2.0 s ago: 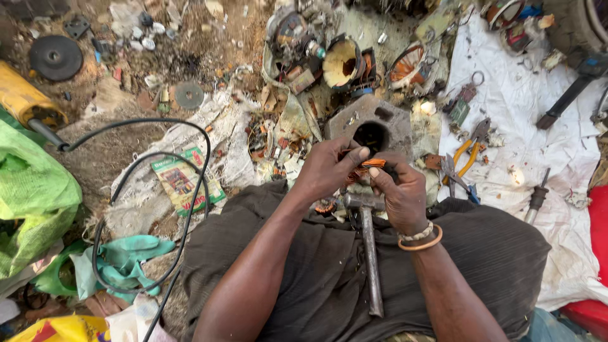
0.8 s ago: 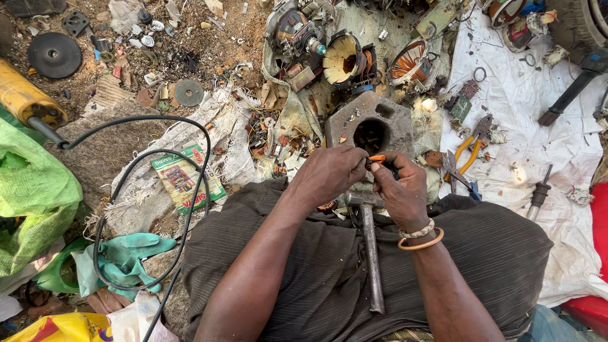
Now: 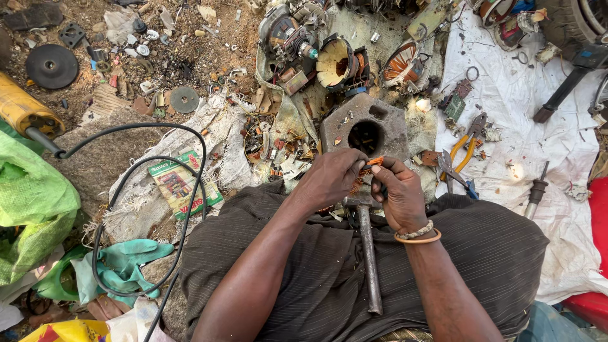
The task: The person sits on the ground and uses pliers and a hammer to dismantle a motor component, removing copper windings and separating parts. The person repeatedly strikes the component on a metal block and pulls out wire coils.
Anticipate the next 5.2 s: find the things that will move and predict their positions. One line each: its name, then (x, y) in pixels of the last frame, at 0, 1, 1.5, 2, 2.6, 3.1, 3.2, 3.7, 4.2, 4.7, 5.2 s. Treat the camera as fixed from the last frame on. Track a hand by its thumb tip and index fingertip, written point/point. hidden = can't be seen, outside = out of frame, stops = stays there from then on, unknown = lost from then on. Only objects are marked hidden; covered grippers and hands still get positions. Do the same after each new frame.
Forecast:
copper wire winding: (374, 161) (367, 167) (367, 167) (362, 170) (362, 170) (360, 171) (361, 170) (354, 148) (360, 165) (356, 167) (341, 138)
dark ferrite core piece: (367, 166) (369, 165) (371, 165) (372, 166) (374, 167) (387, 175) (385, 172) (400, 187) hidden hidden hidden
orange copper coil band: hidden hidden hidden hidden hidden hidden hidden hidden hidden (381, 211) (375, 174)
left hand: (360, 162)/(364, 160) (368, 165)/(364, 160) (367, 168)/(368, 150) (364, 161)/(368, 152) (363, 155)/(363, 154) (362, 154)/(360, 153) (363, 153)/(361, 152) (353, 127)/(345, 113) (366, 128)/(367, 128) (357, 144)/(369, 140) (308, 111)/(310, 106)
right hand: (378, 168)/(376, 163) (380, 166)/(375, 162) (381, 160)/(377, 153) (381, 157)/(377, 152) (369, 171)/(373, 163) (398, 163)/(391, 160) (403, 160)/(393, 156) (421, 159)/(416, 156) (333, 196)/(327, 153) (358, 217)/(361, 190) (377, 187)/(370, 175)

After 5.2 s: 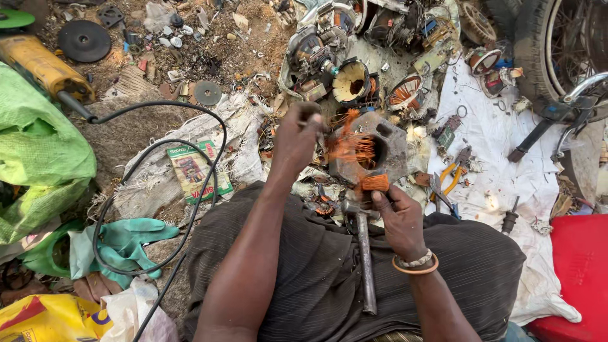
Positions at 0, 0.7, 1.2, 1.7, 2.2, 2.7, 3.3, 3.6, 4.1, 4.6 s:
metal hammer: (365, 249) (365, 249) (366, 246) (387, 252) (371, 198) (376, 199) (373, 197) (398, 221) (378, 249) (399, 275)
copper wire winding: (350, 144) (325, 202) stops
orange copper coil band: (375, 182) (368, 163) (348, 161) (350, 159) (345, 154) (346, 158) (347, 160) (347, 161) (346, 163) (370, 198)
curved dark ferrite core segment: hidden (379, 168) (359, 161) (361, 159) hidden hidden hidden (360, 162) (359, 164) (386, 201)
left hand: (322, 118)/(323, 114) (349, 173)/(345, 171) (325, 171)/(327, 170) (331, 177)/(327, 169) (332, 180)/(326, 174) (332, 181)/(324, 176) (327, 182)/(321, 178) (327, 179)/(324, 172) (338, 168)/(342, 154) (376, 205)/(372, 195)
right hand: (377, 194)/(370, 183) (381, 165)/(379, 161) (354, 228)/(370, 224) (373, 231)/(374, 215) (360, 194)/(373, 166) (369, 195)/(383, 165) (360, 198)/(370, 169) (390, 210)/(398, 190) (369, 237)/(366, 225) (386, 208)/(385, 197)

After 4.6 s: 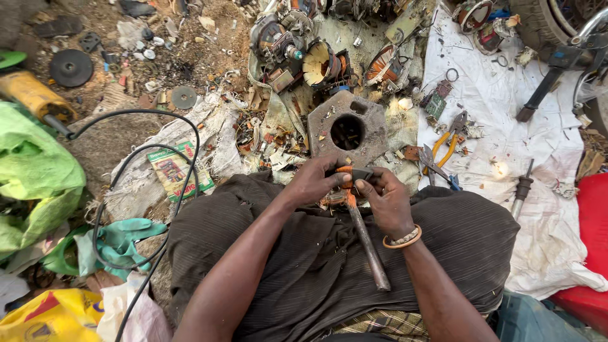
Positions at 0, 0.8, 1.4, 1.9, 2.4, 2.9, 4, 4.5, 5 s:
metal hammer: (362, 232) (362, 232) (362, 232) (362, 270) (353, 240) stops
orange copper coil band: (345, 175) (353, 181) (300, 159) (319, 168) (349, 204) (354, 187) (348, 187) (341, 174) (335, 169)
curved dark ferrite core segment: (361, 175) (369, 187) (312, 157) (334, 164) (339, 176) (345, 188) hidden hidden hidden
left hand: (350, 180)/(347, 171) (342, 177)/(340, 169) (293, 157)/(289, 152) (310, 175)/(306, 160) (339, 199)/(340, 189) (346, 202)/(342, 184) outside (343, 179)/(333, 147) (325, 153)/(326, 151)
right hand: (360, 181)/(362, 172) (378, 181)/(372, 181) (318, 248)/(321, 239) (329, 251)/(332, 235) (354, 213)/(354, 192) (353, 191)/(355, 177) (351, 179)/(351, 167) (347, 187)/(348, 171) (351, 180)/(354, 172)

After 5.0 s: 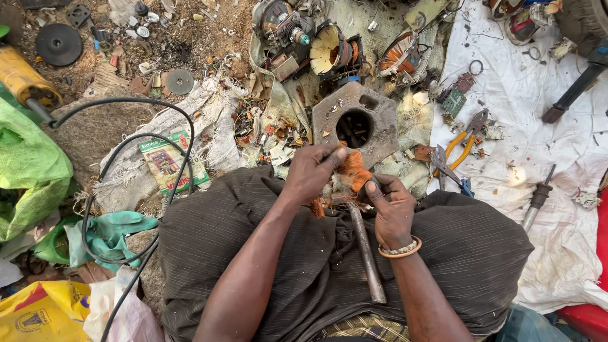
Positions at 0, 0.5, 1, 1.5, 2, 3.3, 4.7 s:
orange copper coil band: (353, 171) (352, 168) (364, 182) (368, 182) (362, 192) (312, 126) (334, 154)
left hand: (345, 155)/(345, 151) (341, 154)/(349, 149) (359, 174)/(364, 167) (358, 170)/(361, 168) (360, 181)/(359, 174) (296, 108)/(299, 108) (311, 112)/(318, 109)
right hand: (370, 184)/(373, 175) (390, 180)/(380, 177) (380, 176)/(371, 173) (386, 180)/(382, 173) (373, 180)/(367, 177) (329, 179)/(333, 171) (352, 187)/(357, 167)

